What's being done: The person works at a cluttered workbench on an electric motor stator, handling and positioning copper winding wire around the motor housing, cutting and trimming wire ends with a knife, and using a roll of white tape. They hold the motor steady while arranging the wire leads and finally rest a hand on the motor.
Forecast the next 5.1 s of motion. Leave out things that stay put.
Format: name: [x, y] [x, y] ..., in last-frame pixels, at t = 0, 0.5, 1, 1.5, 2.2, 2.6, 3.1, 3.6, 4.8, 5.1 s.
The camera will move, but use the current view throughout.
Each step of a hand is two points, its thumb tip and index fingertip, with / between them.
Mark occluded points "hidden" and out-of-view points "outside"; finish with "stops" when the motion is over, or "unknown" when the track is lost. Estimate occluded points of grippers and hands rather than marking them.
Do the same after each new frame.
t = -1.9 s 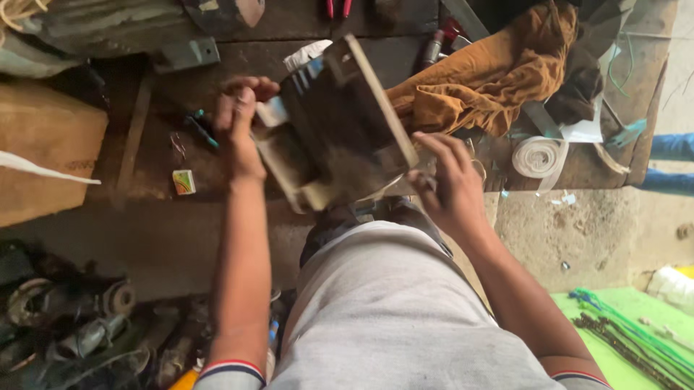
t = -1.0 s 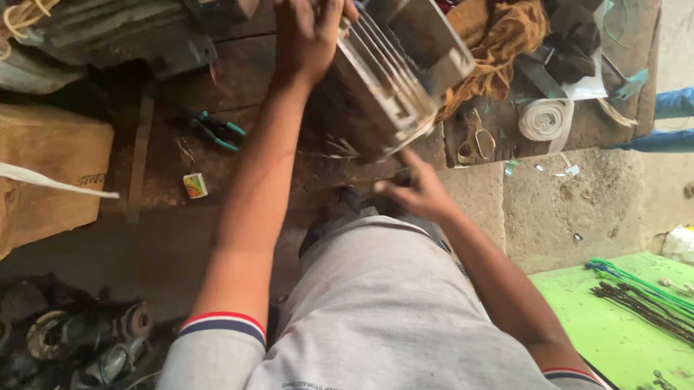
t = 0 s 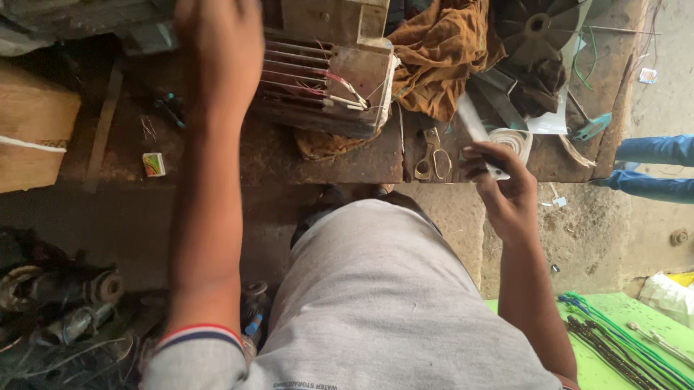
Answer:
finned electric motor stator: [323, 70] [324, 65] [323, 54] [331, 62] [323, 63] stops
knife with dark handle: [479, 135] [451, 149] [376, 160] [368, 188] [344, 132] [371, 142] [352, 164] [342, 124] [360, 135] [347, 161]
copper wire leads with white sleeves: [345, 95] [345, 95] [345, 95] [346, 95] [350, 96] [344, 119] [344, 116] [342, 129] [349, 119] [347, 130]
left hand: outside [315, 113]/[311, 86] [311, 98]/[301, 94] [327, 104]/[329, 90] [307, 155]/[298, 149] [297, 113]/[287, 114] [339, 130]/[350, 137] [321, 172]/[328, 171] [316, 168]/[337, 178] [316, 187]/[326, 170]
right hand: [483, 171]/[475, 146] [447, 175]/[447, 155] [376, 179]/[379, 165] [362, 208]/[366, 196] [320, 148]/[318, 150] [356, 163]/[352, 155] [354, 179]/[359, 169] [351, 143]/[361, 138] [365, 146]/[364, 135] [352, 165]/[357, 152]

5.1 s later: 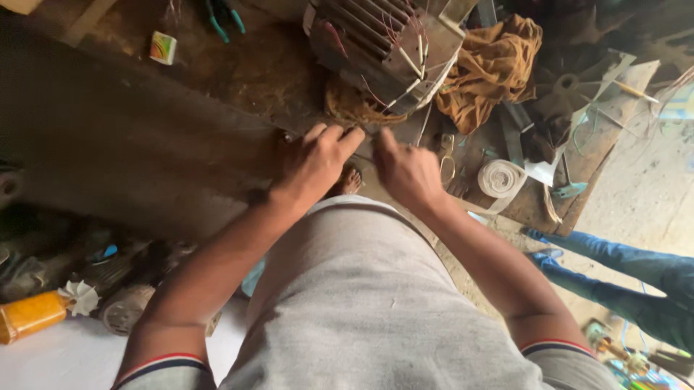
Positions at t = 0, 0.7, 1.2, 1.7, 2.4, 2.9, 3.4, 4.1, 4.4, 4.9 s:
knife with dark handle: [374, 136] [408, 116] [390, 127] [383, 128] [380, 132] [394, 111] [382, 140] [365, 146] [386, 123] [372, 123]
left hand: [339, 147]/[356, 134] [352, 138]/[356, 133] [343, 146]/[353, 136] [346, 132]/[359, 122] [345, 141]/[353, 133] [343, 138]/[353, 129] [361, 150]/[358, 150] [350, 141]/[352, 138] [343, 136]/[353, 127] [347, 139]/[352, 134]
right hand: [377, 142]/[387, 132] [401, 137]/[404, 130] [382, 140]/[389, 137] [392, 139]/[400, 136] [380, 143]/[386, 138] [385, 132]/[397, 132] [382, 148]/[389, 144] [367, 151]/[380, 149] [396, 139]/[400, 124] [371, 135]/[380, 136]

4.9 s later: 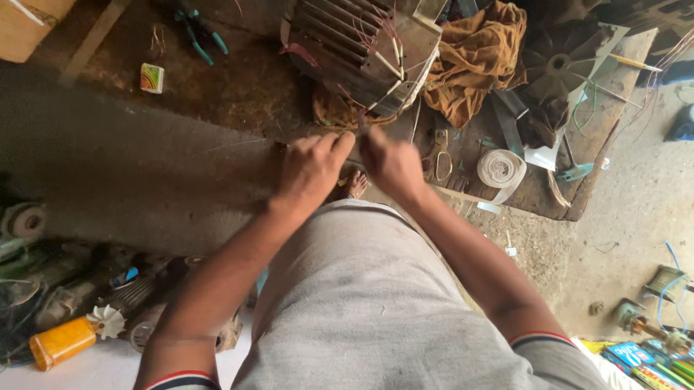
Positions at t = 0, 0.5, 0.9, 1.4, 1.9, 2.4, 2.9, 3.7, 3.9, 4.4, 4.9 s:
knife with dark handle: [362, 128] [375, 110] [352, 144] [362, 138] [432, 122] [377, 109] [376, 109] [355, 139] [355, 146] [353, 148] [379, 107]
copper wire leads with white sleeves: [365, 113] [365, 113] [365, 117] [367, 113] [392, 90] [372, 113] [364, 115] [370, 114] stops
left hand: [338, 146]/[343, 141] [335, 142]/[338, 141] [338, 143]/[339, 141] [339, 151]/[349, 141] [374, 122]/[383, 103] [347, 152]/[341, 153] [346, 153]/[334, 157] [334, 151]/[344, 140] [333, 149]/[337, 145] [335, 148]/[339, 143] [329, 140]/[343, 129]
right hand: [363, 139]/[372, 139] [368, 131]/[381, 130] [360, 157]/[368, 149] [362, 149]/[372, 142] [420, 137]/[419, 140] [374, 132]/[385, 132] [369, 135]/[381, 138] [361, 150]/[369, 144] [365, 151]/[367, 139] [358, 158]/[368, 149] [374, 130]/[386, 131]

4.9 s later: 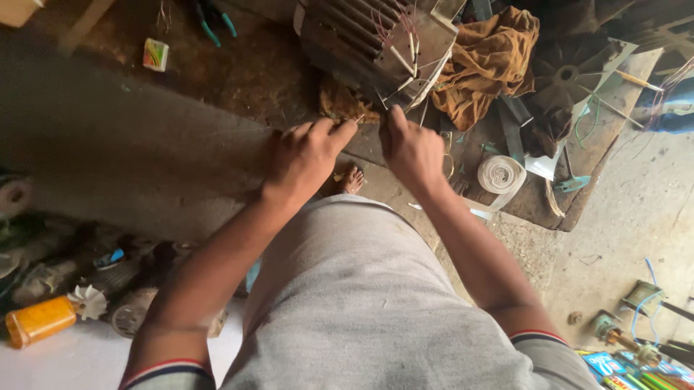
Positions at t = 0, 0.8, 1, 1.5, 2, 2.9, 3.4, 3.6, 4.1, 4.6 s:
knife with dark handle: [384, 106] [388, 113] [358, 123] [358, 134] [394, 112] [355, 143] [365, 135] [382, 116] [390, 115] [364, 140]
left hand: [331, 135]/[345, 125] [344, 134]/[347, 131] [333, 131]/[348, 127] [336, 138]/[346, 128] [337, 129]/[343, 130] [346, 142]/[341, 142] [338, 141]/[346, 137] [337, 140]/[344, 138] [353, 146]/[357, 143] [343, 140]/[347, 139]
right hand: [377, 129]/[389, 131] [383, 135]/[390, 130] [370, 142]/[380, 128] [362, 144]/[369, 139] [394, 121]/[404, 123] [366, 159]/[375, 158] [367, 140]/[381, 139] [375, 132]/[388, 134] [385, 130]/[393, 130] [369, 145]/[381, 140]

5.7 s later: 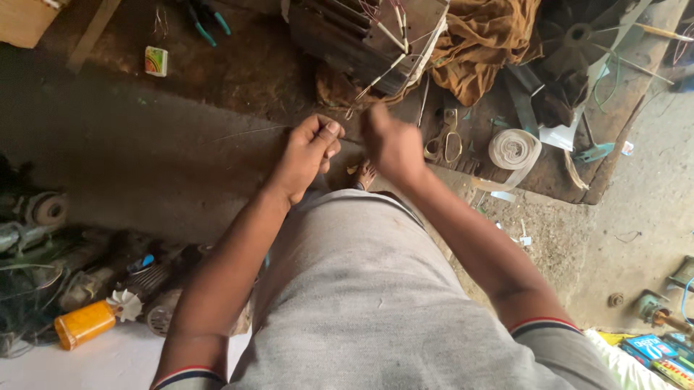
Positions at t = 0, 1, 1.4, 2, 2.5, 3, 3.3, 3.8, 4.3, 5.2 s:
knife with dark handle: [367, 114] [368, 111] [366, 95] [413, 96] [376, 101] [382, 94] [397, 108] [396, 119] [398, 135] [392, 94]
copper wire leads with white sleeves: [358, 100] [358, 102] [341, 104] [346, 106] [378, 32] [367, 82] [378, 72] [393, 94] [391, 108] [362, 88]
left hand: [332, 128]/[336, 139] [318, 141]/[324, 134] [315, 140]/[312, 140] [317, 142]/[299, 119] [347, 37]/[345, 11] [342, 106]/[339, 101] [355, 132]/[351, 121] [346, 114]/[362, 40] [294, 57]/[284, 42] [322, 119]/[323, 116]
right hand: [365, 121]/[376, 120] [368, 119]/[379, 117] [353, 128]/[363, 123] [406, 119]/[407, 115] [372, 121]/[360, 105] [365, 106]/[365, 105] [388, 122]/[384, 120] [369, 125]/[370, 119] [376, 144]/[377, 140] [363, 117]/[368, 120]

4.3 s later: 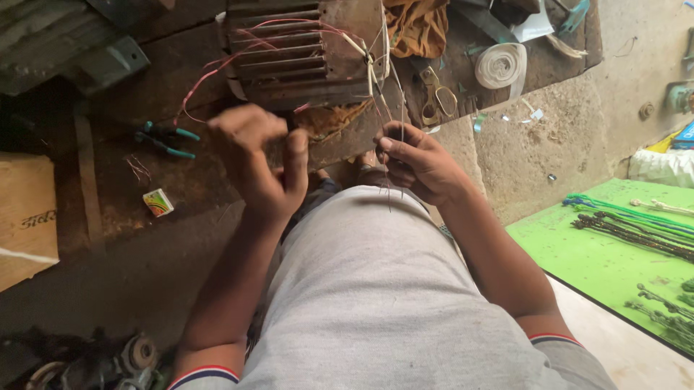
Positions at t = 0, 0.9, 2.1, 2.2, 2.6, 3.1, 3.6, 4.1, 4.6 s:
knife with dark handle: [402, 121] [373, 90] [329, 145] [338, 144] [353, 94] [349, 89] [338, 110] [354, 126] [361, 141]
copper wire leads with white sleeves: [382, 103] [345, 103] [339, 108] [340, 106] [345, 98] [344, 101] [350, 97] [351, 107] [351, 100]
left hand: [303, 134]/[282, 125] [329, 150]/[329, 148] [322, 158]/[320, 155] [333, 155]/[335, 154] [323, 151]/[328, 132] [334, 150]/[334, 138] [335, 140]/[343, 122] [336, 148]/[340, 135] [341, 145]/[340, 142]
right hand: [389, 142]/[386, 137] [361, 125]/[366, 124] [348, 157]/[347, 144] [355, 152]/[351, 136] [358, 112]/[366, 105] [361, 110]/[368, 105] [367, 119]/[372, 106] [364, 132]/[368, 122] [369, 144]/[374, 133]

